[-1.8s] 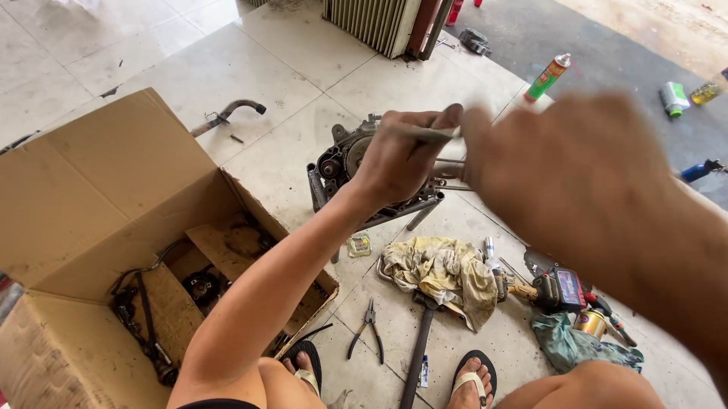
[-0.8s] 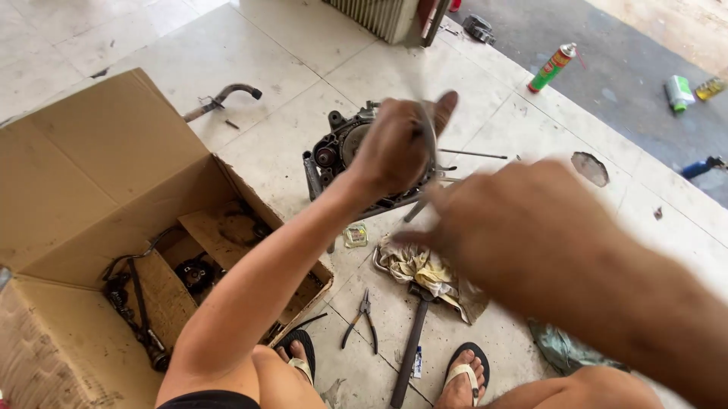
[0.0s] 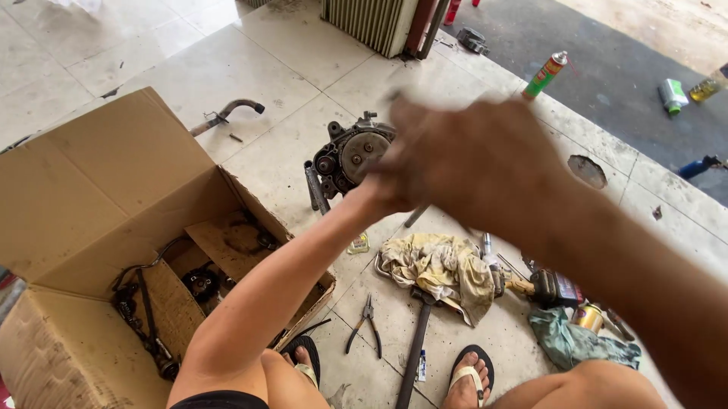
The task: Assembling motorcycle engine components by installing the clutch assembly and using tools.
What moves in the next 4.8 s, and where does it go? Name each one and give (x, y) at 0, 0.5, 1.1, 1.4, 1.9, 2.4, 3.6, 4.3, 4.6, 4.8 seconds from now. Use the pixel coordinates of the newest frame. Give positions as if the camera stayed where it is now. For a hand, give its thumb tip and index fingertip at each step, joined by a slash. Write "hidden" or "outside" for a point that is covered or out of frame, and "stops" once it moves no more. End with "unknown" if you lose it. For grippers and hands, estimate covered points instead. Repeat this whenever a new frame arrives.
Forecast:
metal T-handle socket wrench: (422, 141) (422, 142) (415, 148) (410, 133) (398, 134) (399, 139) (429, 172) (414, 182) (426, 166) (432, 172)
left hand: (436, 141)/(443, 166) (432, 125)/(440, 150) (428, 133)/(418, 157) (426, 126)/(411, 165) (415, 129)/(404, 161) (413, 136)/(408, 159) (384, 194)/(383, 129) (386, 186)/(388, 140) (391, 189)/(390, 140) (385, 159)/(382, 154)
right hand: (366, 184)/(430, 160) (433, 148)/(493, 136) (360, 246)/(405, 217) (408, 177)/(466, 145) (401, 241)/(441, 190) (443, 201)/(429, 172) (438, 139)/(414, 138) (385, 174)/(415, 195) (391, 145)/(400, 144) (385, 181)/(423, 95)

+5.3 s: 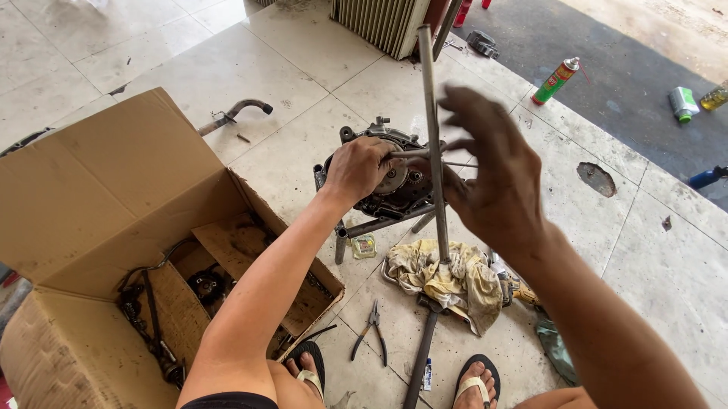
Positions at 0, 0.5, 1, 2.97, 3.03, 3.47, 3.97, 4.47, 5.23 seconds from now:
metal T-handle socket wrench: (435, 153) (443, 147) hidden hidden (437, 144) (422, 141) (430, 153) (434, 159) (441, 169)
left hand: (397, 160)/(392, 148) (471, 130)/(451, 158) (459, 145)/(448, 156) (444, 138)/(423, 169) (443, 134)/(416, 165) (440, 118)/(414, 164) (434, 141)/(435, 161) (449, 150)/(442, 176) (481, 127)/(412, 105)
right hand: (412, 154)/(447, 94) (421, 231)/(434, 166) (426, 199)/(390, 81) (362, 252)/(346, 120) (403, 208)/(415, 62) (435, 197)/(483, 39) (371, 312)/(369, 171) (367, 266)/(344, 128) (350, 267)/(325, 137)

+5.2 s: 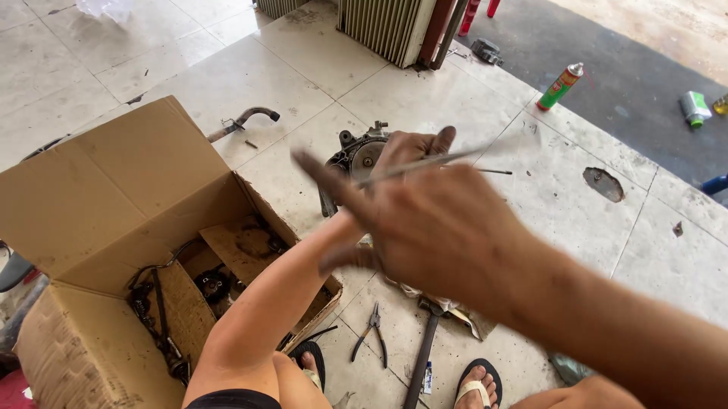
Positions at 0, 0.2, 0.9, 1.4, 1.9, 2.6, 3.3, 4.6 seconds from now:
metal T-handle socket wrench: (430, 162) (407, 143) (455, 150) (403, 145) (388, 138) (418, 179) (422, 172) (374, 169)
left hand: (473, 125)/(405, 104) (425, 122)/(403, 166) (430, 135)/(413, 167) (428, 155)/(417, 165) (407, 178)/(392, 139) (384, 185)/(381, 149) (388, 172)/(388, 159) (367, 175)/(367, 179)
right hand: (341, 253)/(317, 131) (407, 182)/(432, 50) (348, 195)/(323, 104) (425, 141)/(408, 96) (433, 133)/(422, 132) (413, 165)/(441, 176) (417, 146)/(434, 158) (397, 162)/(366, 162)

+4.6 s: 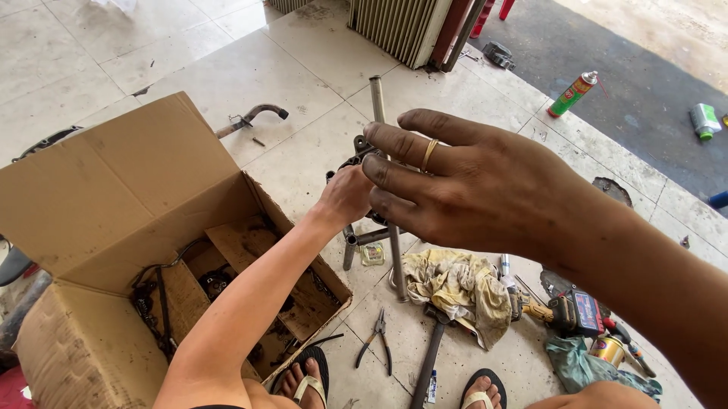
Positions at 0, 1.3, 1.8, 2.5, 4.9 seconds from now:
metal T-handle socket wrench: (387, 182) hidden (427, 168) (429, 167) (403, 155)
left hand: (375, 184)/(375, 187) (444, 174)/(436, 184) (453, 136)/(445, 161) (443, 153)/(440, 167) (423, 128)/(417, 161)
right hand: (419, 182)/(386, 182) (403, 172)/(419, 136) (377, 287)/(444, 267) (355, 284)/(415, 246) (433, 218)/(492, 207)

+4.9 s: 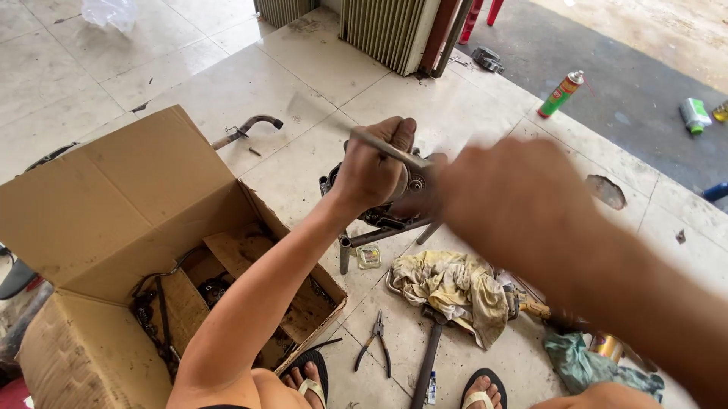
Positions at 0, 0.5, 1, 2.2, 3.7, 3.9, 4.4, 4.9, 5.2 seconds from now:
metal T-handle socket wrench: (392, 151) (409, 174) hidden (376, 160) (413, 179) (403, 179) (401, 174) (407, 181) (400, 178)
left hand: (413, 126)/(407, 158) (435, 145)/(432, 168) (417, 147)/(408, 167) (408, 140)/(408, 165) (402, 179)/(397, 151) (402, 184)/(396, 152) (395, 177)/(389, 149) (382, 188)/(373, 184) (393, 190)/(382, 178)
right hand: (420, 209)/(477, 197) (320, 284)/(379, 237) (325, 238)/(374, 187) (410, 191)/(389, 131) (374, 155)/(399, 168) (355, 159)/(387, 176) (347, 166)/(384, 172) (414, 145)/(409, 148) (421, 164)/(407, 166)

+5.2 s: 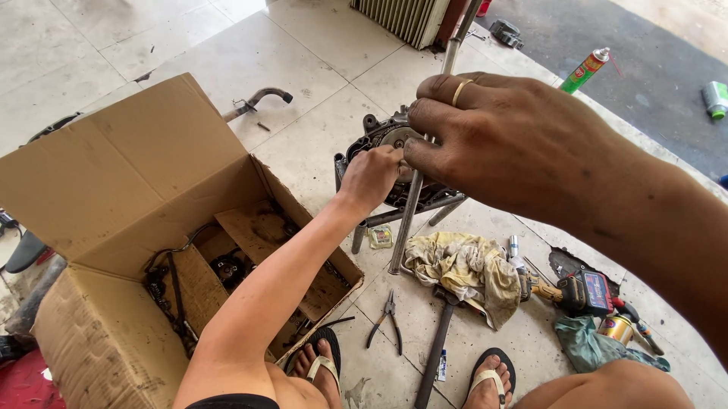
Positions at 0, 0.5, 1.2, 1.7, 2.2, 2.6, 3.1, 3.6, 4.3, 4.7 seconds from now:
metal T-handle socket wrench: (423, 159) (458, 160) (417, 95) (417, 140) (416, 172) (418, 167) (412, 160) (407, 153) (406, 168) (413, 157)
left hand: (410, 171)/(398, 159) (402, 164)/(394, 157) (476, 169)/(459, 151) (457, 118)/(438, 155) (464, 158)/(456, 170) (468, 156)/(455, 171) (436, 156)/(449, 147) (441, 128)/(418, 170) (444, 146)/(432, 176) (444, 140)/(440, 165)
right hand: (457, 145)/(442, 147) (486, 146)/(445, 133) (443, 163)/(449, 148) (418, 238)/(491, 230) (362, 260)/(402, 233) (364, 264)/(396, 220) (442, 148)/(460, 149) (396, 259)/(491, 250) (461, 144)/(496, 165) (451, 122)/(501, 140)

